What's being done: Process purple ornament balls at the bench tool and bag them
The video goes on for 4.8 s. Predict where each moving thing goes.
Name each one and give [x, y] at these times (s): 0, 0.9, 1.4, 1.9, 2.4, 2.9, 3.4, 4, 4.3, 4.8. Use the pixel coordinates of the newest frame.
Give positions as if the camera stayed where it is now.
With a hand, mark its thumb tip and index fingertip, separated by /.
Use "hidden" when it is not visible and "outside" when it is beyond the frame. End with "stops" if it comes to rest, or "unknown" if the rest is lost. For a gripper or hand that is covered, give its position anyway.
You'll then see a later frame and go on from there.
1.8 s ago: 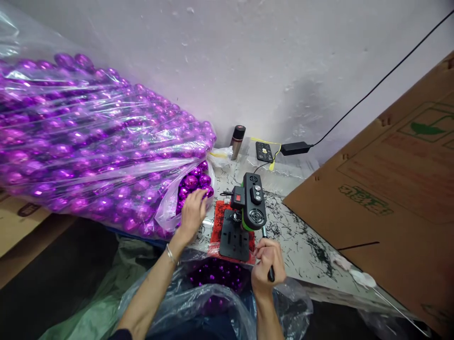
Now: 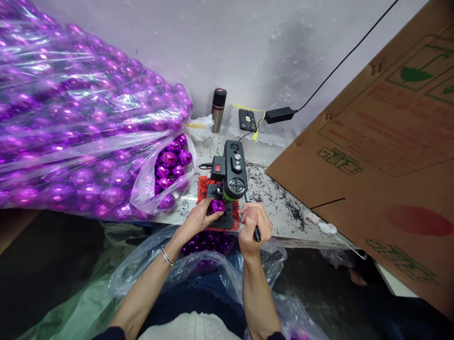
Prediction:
drill press lever with black grip: [256, 231] [246, 237] [246, 239] [243, 235] [252, 236] [249, 235] [259, 229] [259, 231] stops
purple ornament ball: [218, 207] [221, 207] [222, 207] [222, 204] [230, 255] hidden hidden hidden hidden hidden
purple ornament ball: hidden hidden hidden hidden hidden hidden [191, 192] [213, 200] [217, 204] [219, 206]
left hand: [222, 212]/[218, 203] [224, 211]/[221, 199] [224, 211]/[221, 198] [224, 209]/[222, 197] [222, 256]/[221, 228] [178, 164]/[171, 153] [193, 193]/[193, 182] [217, 205]/[211, 193] [221, 211]/[214, 196] [222, 213]/[216, 197]
right hand: [251, 211]/[239, 222] [246, 221]/[233, 228] [246, 223]/[233, 228] [246, 223]/[233, 229] [248, 216]/[237, 228] [247, 216]/[236, 228] [253, 207]/[241, 224] [251, 208]/[240, 221] stops

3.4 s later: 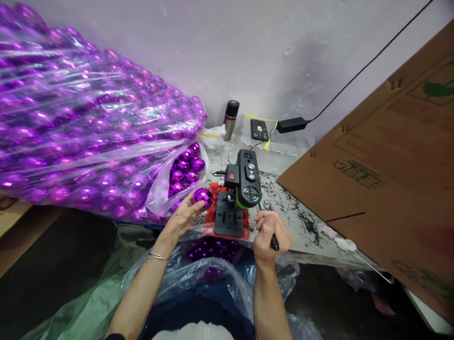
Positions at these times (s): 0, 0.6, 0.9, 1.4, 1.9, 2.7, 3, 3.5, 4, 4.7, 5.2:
drill press lever with black grip: [273, 240] [273, 242] [272, 245] [272, 245] [269, 246] [260, 250] [260, 249] [259, 249] [259, 249] [276, 243] [269, 245]
purple ornament ball: [203, 198] [224, 208] [227, 212] [230, 214] [234, 215] [233, 216] [233, 216] [233, 215] [233, 214] [233, 215] [223, 247]
left hand: [205, 200]/[205, 189] [228, 212]/[221, 201] [231, 219]/[224, 204] [233, 221]/[226, 205] [236, 224]/[228, 207] [236, 224]/[228, 208] [235, 224]/[228, 208] [235, 223]/[228, 208] [236, 223]/[229, 207] [236, 223]/[228, 207] [223, 258]/[223, 245]
right hand: [267, 217]/[255, 234] [265, 219]/[253, 231] [263, 220]/[252, 231] [263, 221]/[251, 232] [262, 223]/[252, 235] [260, 234]/[245, 238] [259, 234]/[245, 238] [258, 234]/[245, 238] [257, 234]/[245, 239] [270, 218]/[258, 234] [266, 222]/[254, 238]

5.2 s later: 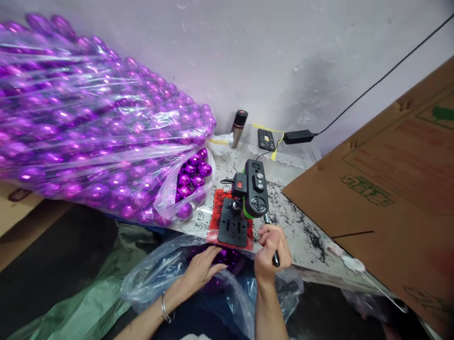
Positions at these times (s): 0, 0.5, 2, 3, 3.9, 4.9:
drill press lever with black grip: [275, 256] [271, 256] [279, 253] [280, 252] [264, 259] [265, 257]
purple ornament ball: hidden hidden [216, 222] [237, 221] stops
left hand: [224, 266]/[224, 252] [203, 183]/[198, 178] [214, 217]/[213, 216] [238, 230]/[233, 214] stops
right hand: [273, 232]/[259, 247] [270, 234]/[256, 246] [274, 228]/[260, 243] [273, 226]/[260, 237] [263, 243]/[249, 246] [266, 240]/[252, 248]

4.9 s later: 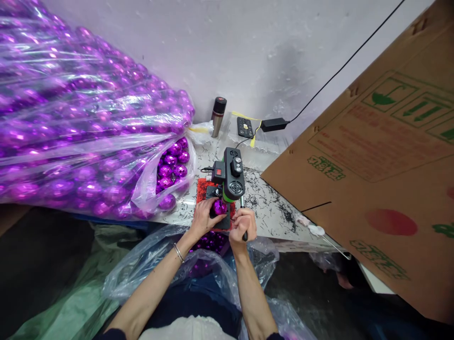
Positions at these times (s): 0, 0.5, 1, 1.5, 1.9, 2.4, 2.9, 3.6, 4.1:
drill press lever with black grip: [245, 233] [250, 231] [248, 231] [252, 230] [257, 225] [256, 227] [245, 235] [244, 236] [239, 233]
purple ornament ball: [220, 206] [208, 252] hidden hidden hidden hidden hidden hidden hidden
purple ornament ball: hidden hidden hidden [183, 171] [203, 202] [217, 206] stops
left hand: [223, 212]/[218, 199] [195, 201]/[195, 188] [188, 178]/[186, 166] [184, 168]/[183, 163] [206, 198]/[204, 198] [221, 212]/[216, 199] [225, 213]/[219, 200] stops
right hand: [246, 218]/[234, 227] [249, 213]/[237, 226] [248, 214]/[236, 226] [251, 211]/[238, 224] [254, 206]/[241, 221] [251, 208]/[239, 221] [245, 220]/[233, 227] [244, 223]/[232, 228] [241, 223]/[230, 228]

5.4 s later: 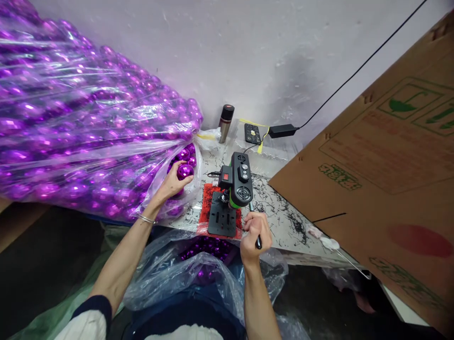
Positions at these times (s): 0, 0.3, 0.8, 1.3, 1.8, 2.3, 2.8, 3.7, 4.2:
drill press lever with black grip: [258, 240] [263, 238] [262, 240] [261, 242] [258, 246] [252, 246] [251, 246] [260, 242] [256, 242]
purple ornament ball: [185, 172] [199, 195] [215, 213] [221, 215] [225, 216] [226, 216] [226, 216] [224, 234] hidden
left hand: [194, 178]/[188, 164] [197, 191]/[202, 193] [223, 218]/[215, 205] [224, 223]/[221, 208] [229, 223]/[224, 208] [230, 223]/[225, 207] [230, 223]/[225, 206] [225, 244]/[220, 217] [183, 194]/[188, 186]
right hand: [257, 220]/[244, 234] [259, 216]/[248, 231] [258, 219]/[245, 231] [256, 220]/[243, 231] [253, 225]/[241, 234] [252, 231]/[238, 236] [252, 233]/[238, 236] [258, 220]/[246, 233] [255, 223]/[242, 235]

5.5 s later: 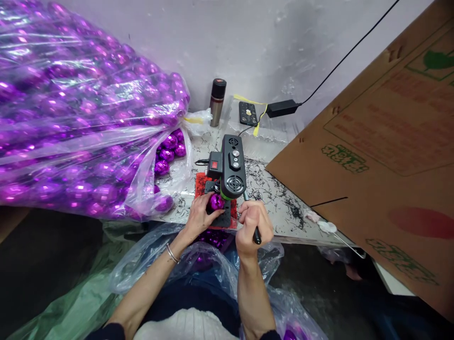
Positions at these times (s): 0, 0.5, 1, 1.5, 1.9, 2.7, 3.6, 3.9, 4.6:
drill press lever with black grip: [257, 234] [257, 236] [244, 239] [243, 238] [236, 237] [250, 235] [255, 233] stops
purple ornament ball: [216, 202] [221, 203] [220, 204] [221, 205] [219, 206] [219, 237] hidden hidden hidden
purple ornament ball: hidden hidden hidden hidden hidden hidden [187, 191] [204, 197] [220, 204]
left hand: [223, 209]/[216, 194] [224, 211]/[219, 195] [225, 211]/[219, 196] [225, 211]/[220, 195] [227, 211]/[221, 195] [165, 168]/[170, 163] [182, 187]/[189, 188] [208, 196]/[205, 188] [223, 212]/[217, 196]
right hand: [252, 210]/[238, 223] [251, 211]/[237, 225] [243, 222]/[230, 228] [243, 224]/[230, 228] [240, 224]/[229, 228] [247, 216]/[235, 227] [252, 209]/[239, 224] stops

